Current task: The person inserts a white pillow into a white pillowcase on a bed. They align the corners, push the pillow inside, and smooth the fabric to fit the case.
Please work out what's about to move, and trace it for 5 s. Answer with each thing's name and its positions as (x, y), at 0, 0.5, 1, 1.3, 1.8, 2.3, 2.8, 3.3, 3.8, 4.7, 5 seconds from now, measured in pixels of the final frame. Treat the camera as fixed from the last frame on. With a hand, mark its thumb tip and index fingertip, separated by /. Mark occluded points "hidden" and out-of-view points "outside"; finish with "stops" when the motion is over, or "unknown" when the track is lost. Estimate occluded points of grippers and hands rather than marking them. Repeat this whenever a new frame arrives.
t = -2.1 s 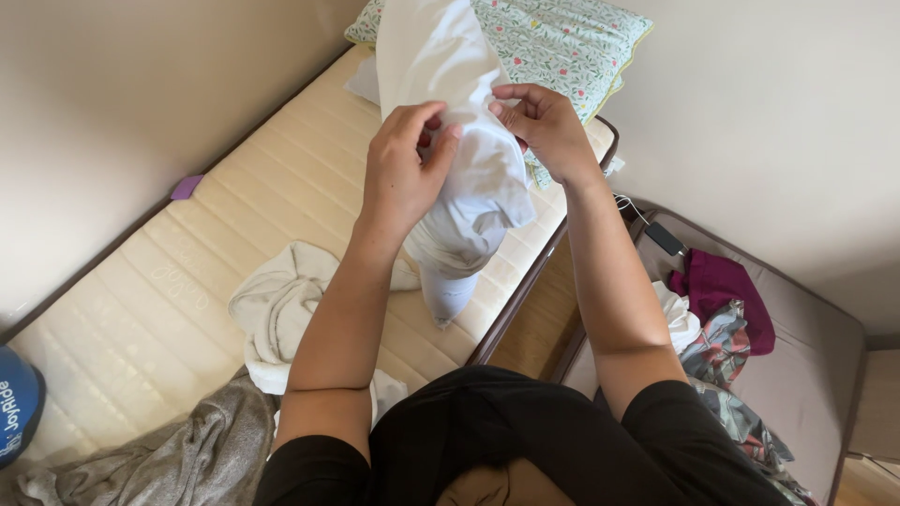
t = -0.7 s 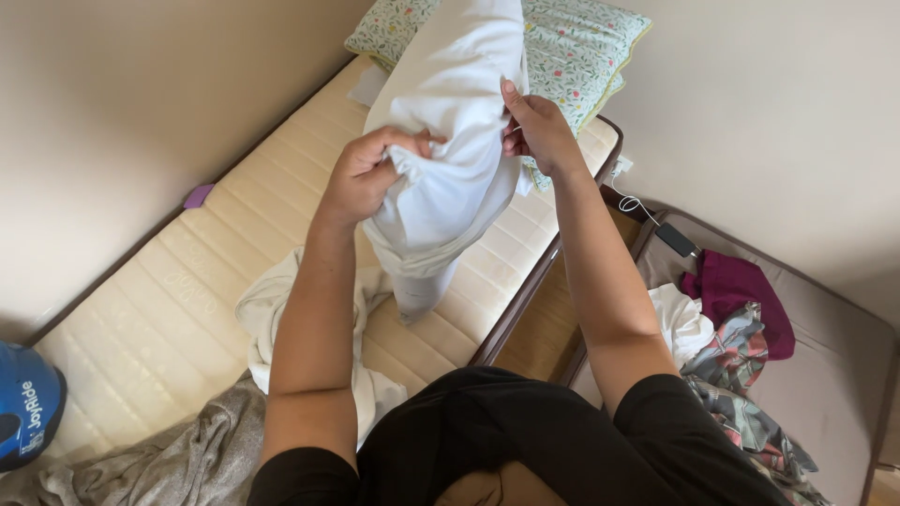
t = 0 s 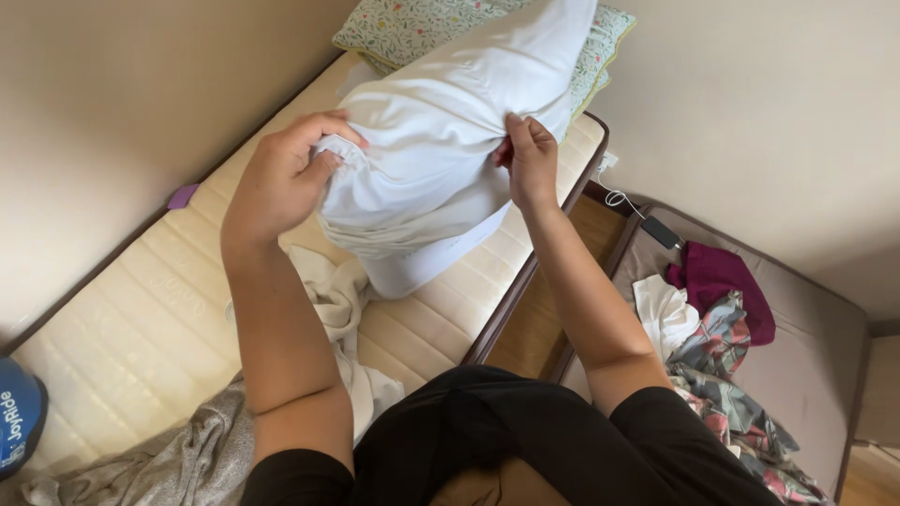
white pillow with green logos: (429, 257) (463, 238) (464, 237) (460, 241) (471, 233) (451, 239) (439, 243) (434, 244) (447, 245) (436, 244) (438, 246)
white pillowcase: (436, 141) (437, 88) (432, 145) (414, 156) (345, 157) (336, 170) (306, 177) (299, 171) (307, 180) (292, 170) (299, 171)
left hand: (340, 161)/(362, 145) (465, 112)/(456, 78) (426, 139)/(399, 109) (399, 142)/(386, 119) (473, 108)/(479, 78) (474, 113)/(468, 115) (435, 119)/(435, 135) (428, 126)/(426, 140) (446, 142)/(447, 138) (428, 142)/(428, 145) (435, 149)/(434, 152)
right hand: (509, 116)/(509, 138) (486, 119)/(483, 143) (534, 97)/(526, 101) (509, 115)/(515, 124) (476, 142)/(476, 150) (480, 148)/(482, 156) (466, 146)/(471, 155) (479, 166)/(481, 171) (457, 146)/(443, 151) (449, 176)/(464, 166) (452, 166)/(467, 182)

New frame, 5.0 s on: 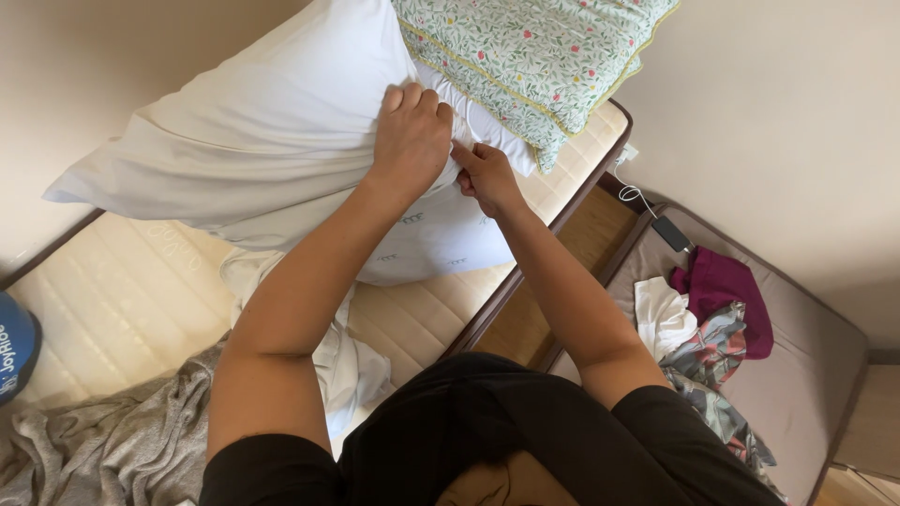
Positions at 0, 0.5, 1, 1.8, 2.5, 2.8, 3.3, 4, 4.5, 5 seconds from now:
white pillow with green logos: (429, 228) (431, 226) (432, 239) (438, 249) (446, 248) (437, 241) (439, 233) (443, 155) (440, 162) (437, 153)
white pillowcase: (288, 134) (295, 116) (305, 128) (301, 142) (350, 124) (371, 114) (395, 105) (430, 30) (432, 38) (423, 38)
left hand: (435, 125)/(433, 128) (436, 110)/(438, 120) (433, 131)/(437, 138) (459, 134)/(457, 137) (443, 181)/(443, 177) (427, 178)/(433, 177) (426, 191)/(430, 194) (419, 127)/(431, 95) (431, 97)/(432, 95) (439, 108)/(438, 101)
right hand: (452, 145)/(466, 164) (464, 159)/(480, 157) (480, 156)/(490, 168) (472, 150)/(463, 145) (494, 151)/(499, 154) (516, 151)/(518, 155) (531, 158)/(530, 160) (492, 125)/(497, 125) (463, 124)/(461, 125) (461, 94)/(462, 94)

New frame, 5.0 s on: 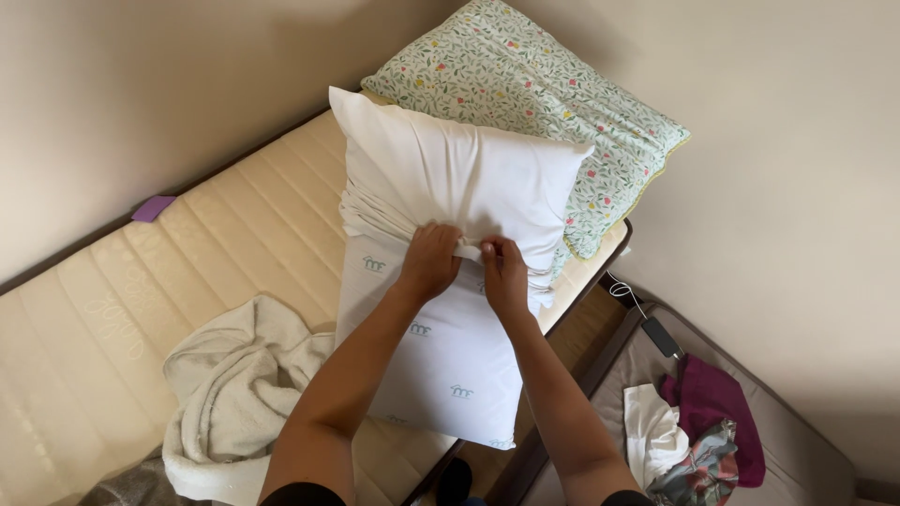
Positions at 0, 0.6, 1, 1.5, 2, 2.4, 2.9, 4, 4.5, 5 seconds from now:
white pillow with green logos: (453, 295) (446, 315) (455, 304) (430, 333) (413, 413) (375, 471) (332, 479) (418, 504) (457, 432) (445, 329)
white pillowcase: (453, 180) (451, 181) (446, 183) (447, 208) (457, 260) (438, 312) (429, 354) (469, 339) (530, 249) (612, 174)
left hand: (458, 246)/(458, 238) (461, 268)/(462, 261) (446, 278)/(459, 265) (419, 246)/(427, 250) (420, 335)/(422, 337) (388, 401)/(395, 403) (287, 349)/(280, 347) (413, 401)/(423, 401) (471, 298)/(480, 297) (534, 174)/(516, 189)
right hand: (488, 243)/(487, 241) (457, 220)/(465, 245) (457, 231)/(466, 242) (456, 268)/(463, 279) (384, 305)/(411, 304) (365, 356)/(399, 367) (345, 422)/(363, 437) (451, 364)/(444, 393) (522, 281)/(491, 310) (594, 185)/(557, 184)

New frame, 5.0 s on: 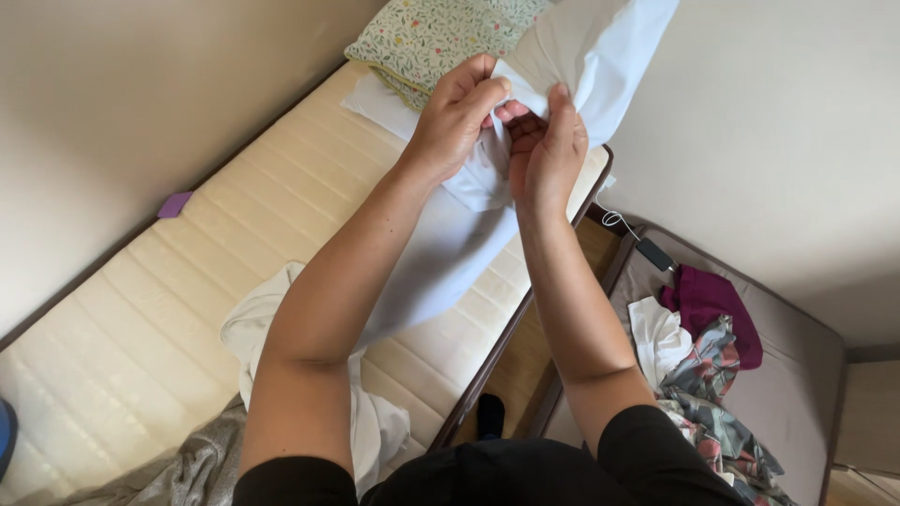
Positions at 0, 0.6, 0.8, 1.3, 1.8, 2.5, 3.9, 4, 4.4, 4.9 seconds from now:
white pillow with green logos: (457, 232) (395, 223) (405, 227) (430, 251) (417, 282) (424, 313) (288, 295) (293, 297) (307, 274) (324, 250)
white pillowcase: (570, 73) (584, 127) (589, 134) (604, 179) (575, 196) (531, 244) (446, 271) (444, 275) (423, 256) (437, 221)
left hand: (507, 85)/(495, 100) (488, 127)/(496, 148) (479, 160)/(485, 148) (504, 192)/(489, 198) (482, 219)/(476, 224) (397, 241)/(401, 241) (355, 238)/(358, 243) (353, 243)/(353, 244) (383, 294)/(356, 285) (377, 253)/(382, 252)
right hand: (557, 87)/(528, 93) (544, 124)/(525, 151) (557, 140)/(540, 169) (598, 171)/(572, 197) (567, 217)/(565, 173) (554, 215)/(564, 211) (468, 252)/(480, 257) (464, 250)/(475, 256) (426, 255)/(433, 250) (399, 237)/(421, 239)

